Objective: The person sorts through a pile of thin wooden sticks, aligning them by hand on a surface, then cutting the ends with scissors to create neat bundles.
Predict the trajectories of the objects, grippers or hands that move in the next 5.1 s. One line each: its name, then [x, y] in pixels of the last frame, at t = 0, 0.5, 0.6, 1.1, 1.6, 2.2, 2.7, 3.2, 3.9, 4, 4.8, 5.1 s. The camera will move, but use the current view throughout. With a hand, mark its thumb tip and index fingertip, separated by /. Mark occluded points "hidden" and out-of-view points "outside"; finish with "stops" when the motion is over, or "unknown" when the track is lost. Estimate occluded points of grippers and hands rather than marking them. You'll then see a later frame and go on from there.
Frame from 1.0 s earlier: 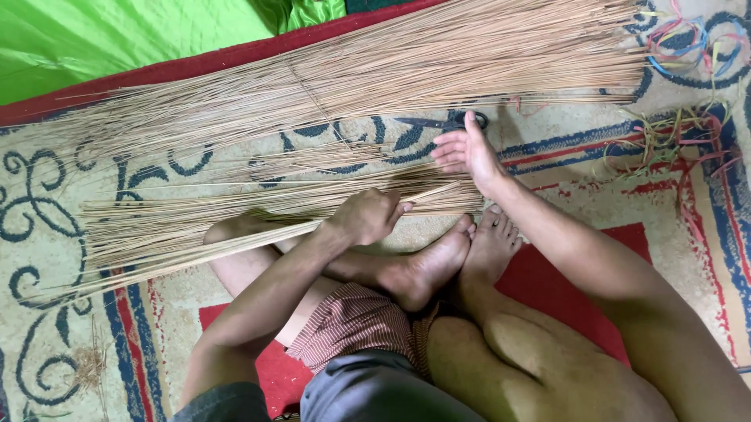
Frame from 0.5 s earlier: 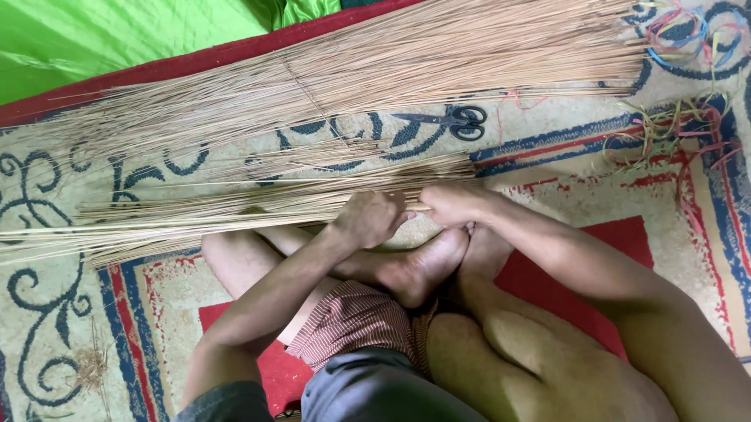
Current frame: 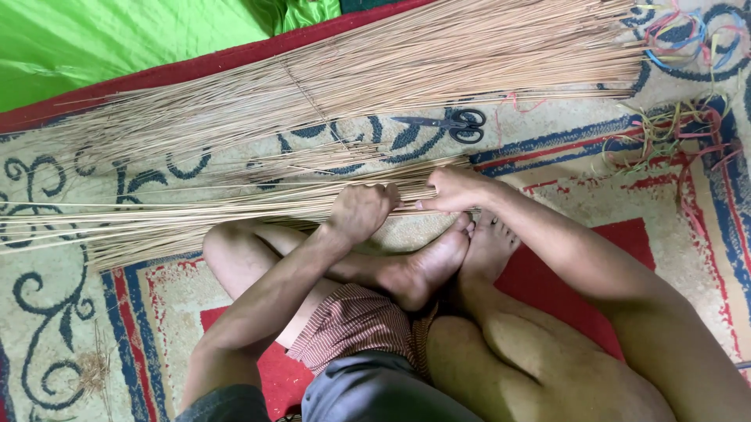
small bundle of thin wooden sticks: [223, 215] [224, 248] [224, 239] [234, 260] [224, 242] [231, 260] [224, 232] [232, 239] [241, 228] [246, 219] [226, 220] [228, 219]
left hand: [383, 200]/[380, 202] [400, 203]/[383, 209] [396, 203]/[383, 205] [399, 208]/[382, 213] [395, 207]/[382, 212] [398, 213]/[377, 219] [375, 201]/[369, 208] [384, 201]/[374, 201] [401, 204]/[387, 207] [409, 204]/[395, 202] [397, 198]/[384, 200] [372, 188]/[365, 180]
right hand: [421, 206]/[445, 208] [436, 185]/[430, 172] [432, 193]/[432, 182] [437, 188]/[432, 180] [429, 203]/[429, 193] [440, 192]/[432, 182] [431, 201]/[437, 195] [418, 194]/[415, 167] [492, 98]/[444, 125] [468, 107]/[423, 140] [441, 195]/[444, 191] [448, 170]/[454, 162]

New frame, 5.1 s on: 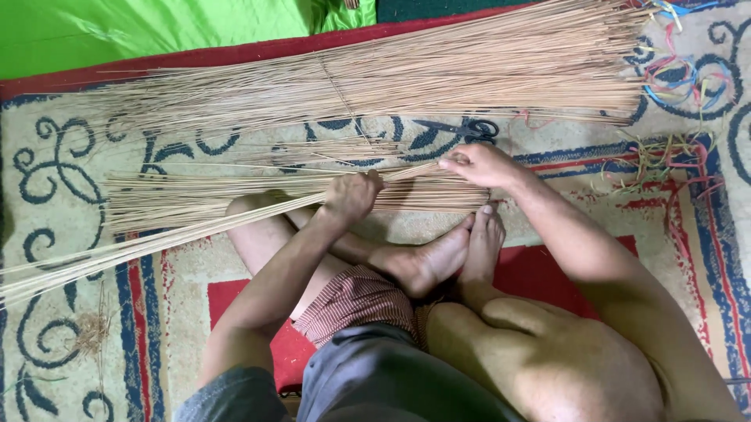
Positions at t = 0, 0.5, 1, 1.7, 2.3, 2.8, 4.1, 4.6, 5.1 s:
small bundle of thin wooden sticks: [229, 223] [225, 223] [248, 217] [291, 177] [298, 160] [259, 185] [269, 202] [231, 206] [240, 188]
single thin wooden stick: hidden hidden [326, 160] [335, 132] [335, 114] [299, 207] hidden hidden hidden
left hand: [371, 190]/[364, 182] [367, 196]/[363, 193] [392, 180]/[377, 182] [414, 123]/[396, 129] [409, 104]/[385, 110] [398, 128]/[378, 135] [391, 157]/[372, 166] [379, 168]/[363, 172] [379, 174]/[362, 179]
right hand: [445, 169]/[451, 162] [470, 186]/[473, 184] [496, 174]/[497, 177] [503, 122]/[504, 133] [511, 80]/[507, 58] [455, 138]/[484, 125] [430, 145]/[452, 132] [387, 131]/[414, 100] [426, 174]/[432, 175]

